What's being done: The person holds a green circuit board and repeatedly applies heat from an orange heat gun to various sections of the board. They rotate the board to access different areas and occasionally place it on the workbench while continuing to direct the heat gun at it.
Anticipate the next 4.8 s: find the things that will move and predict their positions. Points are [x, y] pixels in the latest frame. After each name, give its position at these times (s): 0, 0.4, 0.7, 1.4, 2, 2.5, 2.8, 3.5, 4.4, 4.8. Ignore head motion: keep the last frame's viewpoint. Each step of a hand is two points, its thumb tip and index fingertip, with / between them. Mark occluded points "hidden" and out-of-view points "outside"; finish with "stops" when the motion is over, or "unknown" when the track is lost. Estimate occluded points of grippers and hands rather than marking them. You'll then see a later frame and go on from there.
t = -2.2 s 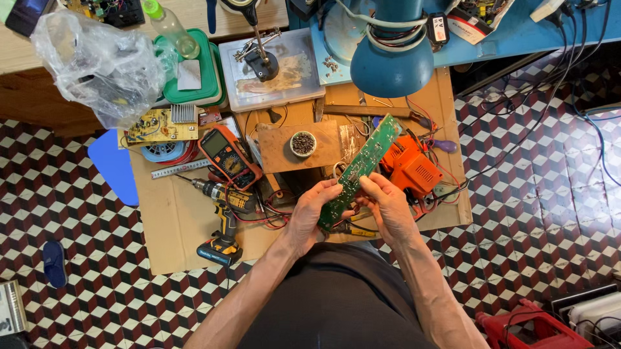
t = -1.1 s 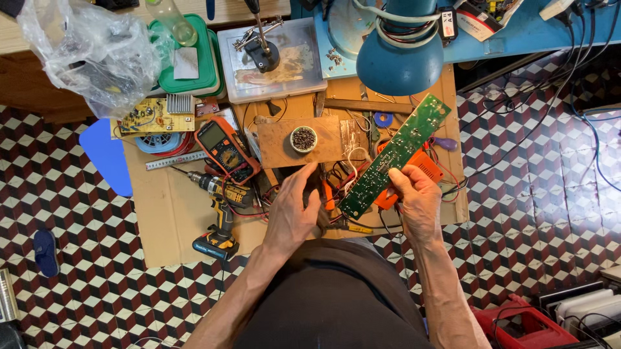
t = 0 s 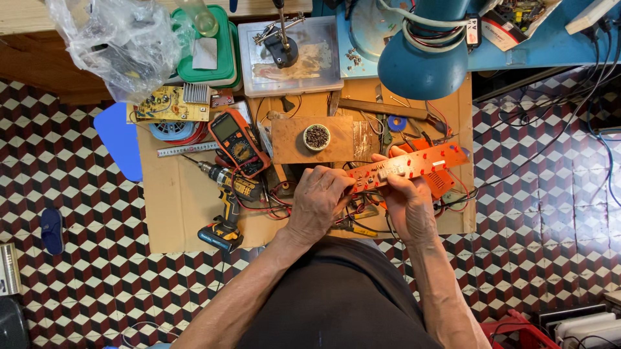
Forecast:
long green circuit board with orange reverse side: [404, 168] [401, 162] [404, 158] [266, 163] [247, 172] [265, 176] [266, 174] [263, 173] [265, 172] [328, 150]
orange soldering heat gun: [431, 178] [431, 178] [431, 178] [425, 180] [389, 185] [367, 173] [365, 178] [361, 184] [362, 178] [421, 211]
left hand: [351, 194]/[349, 181] [355, 199]/[357, 171] [363, 197]/[370, 174] [255, 194]/[259, 181] [245, 193]/[247, 185] [260, 198]/[263, 189] [264, 195]/[265, 186] [261, 195]/[262, 186] [264, 195]/[265, 185] [310, 179]/[315, 168]
right hand: [392, 177]/[395, 148] [392, 173]/[389, 147] [389, 171]/[387, 149] [409, 180]/[406, 179] [362, 200]/[366, 182] [355, 186]/[344, 175] [345, 187]/[347, 170] [346, 189]/[342, 174] [354, 194]/[343, 179] [387, 207]/[392, 198]

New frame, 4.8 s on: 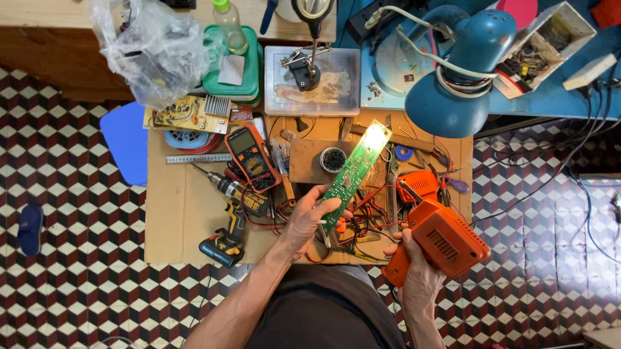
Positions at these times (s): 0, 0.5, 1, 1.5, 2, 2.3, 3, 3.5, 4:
long green circuit board with orange reverse side: [354, 174] [354, 185] [351, 186] stops
orange soldering heat gun: [441, 241] [432, 271] [398, 249] [392, 246] [391, 244] [389, 244] stops
left hand: [336, 201]/[338, 190] [338, 203]/[339, 197] [335, 204]/[337, 200] stops
right hand: [408, 235]/[411, 227] [401, 263]/[402, 255] [370, 249]/[371, 241] [366, 246]/[366, 242] [364, 245]/[365, 241] [364, 247]/[363, 243] [361, 249]/[361, 245] stops

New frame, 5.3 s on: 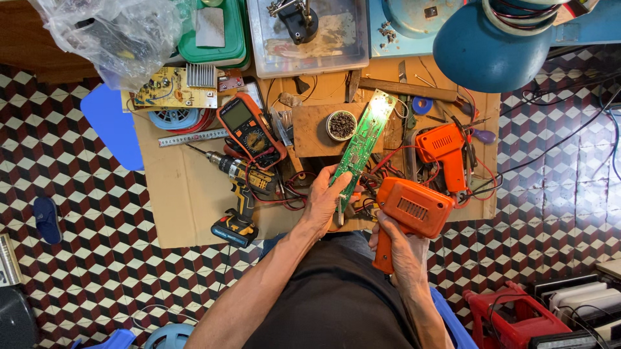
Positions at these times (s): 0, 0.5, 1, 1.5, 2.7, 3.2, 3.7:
long green circuit board with orange reverse side: [364, 147] [364, 147] [365, 147] [374, 161] [399, 158] [433, 142] [427, 141]
orange soldering heat gun: [412, 210] [410, 209] [415, 213] [489, 235] [474, 162] [485, 170] [485, 170]
left hand: [348, 173]/[348, 167] [348, 174]/[348, 168] [348, 174]/[346, 169] [348, 189]/[347, 186] [357, 179]/[364, 185] [377, 192]/[369, 168] [369, 184]/[371, 161]
right hand: [382, 216]/[381, 211] [379, 214]/[379, 208] [384, 216]/[386, 209] [451, 225]/[470, 221] [476, 180]/[520, 158] [438, 154]/[423, 151] [434, 153]/[417, 151]

